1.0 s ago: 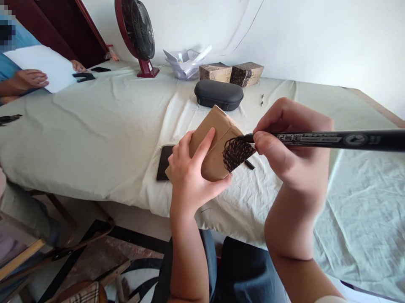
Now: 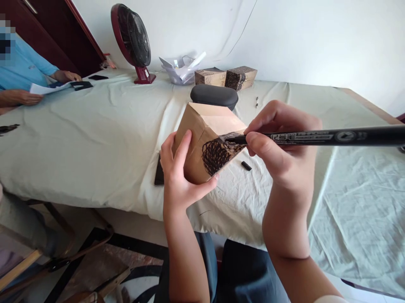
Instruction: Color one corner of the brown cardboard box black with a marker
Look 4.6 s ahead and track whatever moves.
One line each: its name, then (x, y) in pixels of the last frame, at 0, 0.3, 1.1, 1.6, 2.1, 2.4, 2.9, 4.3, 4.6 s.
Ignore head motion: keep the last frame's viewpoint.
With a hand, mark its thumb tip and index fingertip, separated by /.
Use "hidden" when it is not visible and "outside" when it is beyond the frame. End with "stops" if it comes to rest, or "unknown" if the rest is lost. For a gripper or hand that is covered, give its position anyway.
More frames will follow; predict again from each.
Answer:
brown cardboard box: (209, 141) (209, 141) (211, 139) (211, 136) (219, 147) (224, 152) stops
black marker: (316, 137) (321, 133) (331, 119) (334, 116) (328, 155) (317, 158) (318, 157) (262, 175) (261, 176)
left hand: (219, 175)/(192, 132) (220, 177)/(189, 133) (217, 179)/(182, 133) (217, 179)/(178, 134) (217, 171)/(181, 129) (218, 167)/(187, 129) (216, 165)/(187, 129) (209, 158)/(198, 132) (213, 157)/(202, 130)
right hand: (243, 137)/(254, 148) (248, 139)/(255, 148) (264, 127)/(271, 138) (264, 113)/(277, 133) (272, 127)/(277, 141) (264, 129)/(270, 140) (280, 133)/(274, 142) (257, 176)/(255, 174) (246, 166)/(244, 165)

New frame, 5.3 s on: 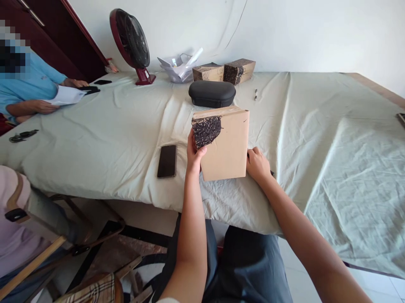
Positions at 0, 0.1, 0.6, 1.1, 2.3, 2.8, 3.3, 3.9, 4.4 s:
black marker: (259, 165) (259, 165) (257, 154) (263, 161) (272, 169) stops
smartphone with blue back: (167, 161) (167, 161) (167, 161) (167, 161) (168, 156) (165, 156) (146, 156) (159, 172) (125, 178)
left hand: (205, 148)/(196, 125) (204, 148)/(195, 125) (206, 148)/(196, 125) (205, 149)/(196, 126) (180, 154)/(167, 149) (174, 151)/(149, 146) (162, 153)/(108, 134) (148, 157)/(163, 137) (64, 190)/(143, 122)
right hand: (245, 155)/(244, 157) (246, 154)/(244, 155) (251, 152)/(248, 153) (247, 152)/(255, 164) (231, 176)/(237, 142) (232, 175)/(237, 142) (232, 178)/(241, 140) (230, 177)/(243, 138) (232, 177)/(243, 138)

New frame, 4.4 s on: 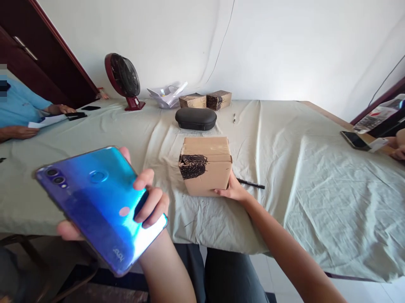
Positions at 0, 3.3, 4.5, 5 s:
brown cardboard box: (206, 166) (212, 167) (199, 158) (196, 156)
smartphone with blue back: (104, 206) (160, 191) stops
right hand: (215, 194)/(223, 157) (233, 175)/(218, 169) (233, 170)/(232, 161) (236, 172)/(234, 171)

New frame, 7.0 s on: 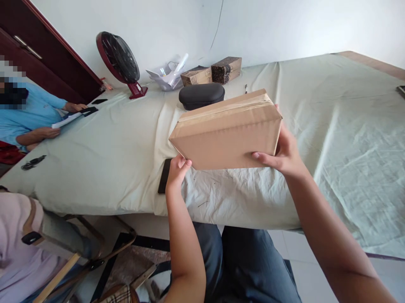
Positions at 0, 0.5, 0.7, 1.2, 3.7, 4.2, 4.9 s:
brown cardboard box: (227, 133) (224, 155) (219, 150) (210, 154) (224, 140) (219, 139) (225, 143)
left hand: (190, 160)/(192, 149) (203, 185)/(196, 142) (188, 171)/(190, 153) (182, 163)/(189, 155) (211, 173)/(204, 147) (200, 158)/(193, 131) (207, 161)/(191, 127)

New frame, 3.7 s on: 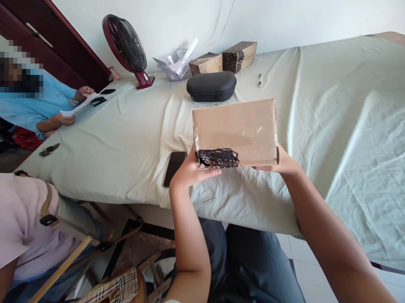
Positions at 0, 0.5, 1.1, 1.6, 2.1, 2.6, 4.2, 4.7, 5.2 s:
brown cardboard box: (235, 135) (230, 133) (236, 138) (224, 141) (227, 141) (236, 141) (224, 142) (227, 142) (231, 142)
black marker: hidden hidden hidden (263, 148) (263, 153) (306, 128) (243, 130) (277, 117) (291, 85)
left hand: (219, 170)/(212, 141) (208, 154)/(201, 124) (216, 157)/(199, 119) (210, 143)/(200, 122) (212, 143)/(200, 121) (224, 146)/(202, 120) (216, 143)/(194, 122) unknown

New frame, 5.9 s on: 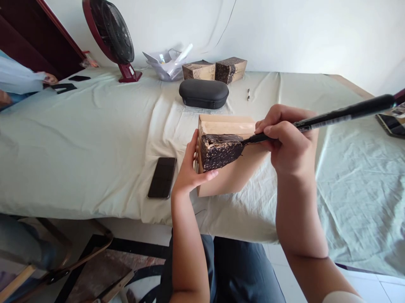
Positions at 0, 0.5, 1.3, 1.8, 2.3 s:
brown cardboard box: (229, 155) (225, 154) (212, 150) stops
black marker: (318, 121) (282, 168) (284, 163) (272, 173) (256, 163)
left hand: (218, 173)/(199, 131) (217, 162)/(196, 129) (198, 149)/(182, 131) stops
right hand: (258, 119)/(261, 138) (248, 139)/(250, 143) (271, 166)/(272, 147) (269, 167)/(265, 162) (256, 165)/(251, 162)

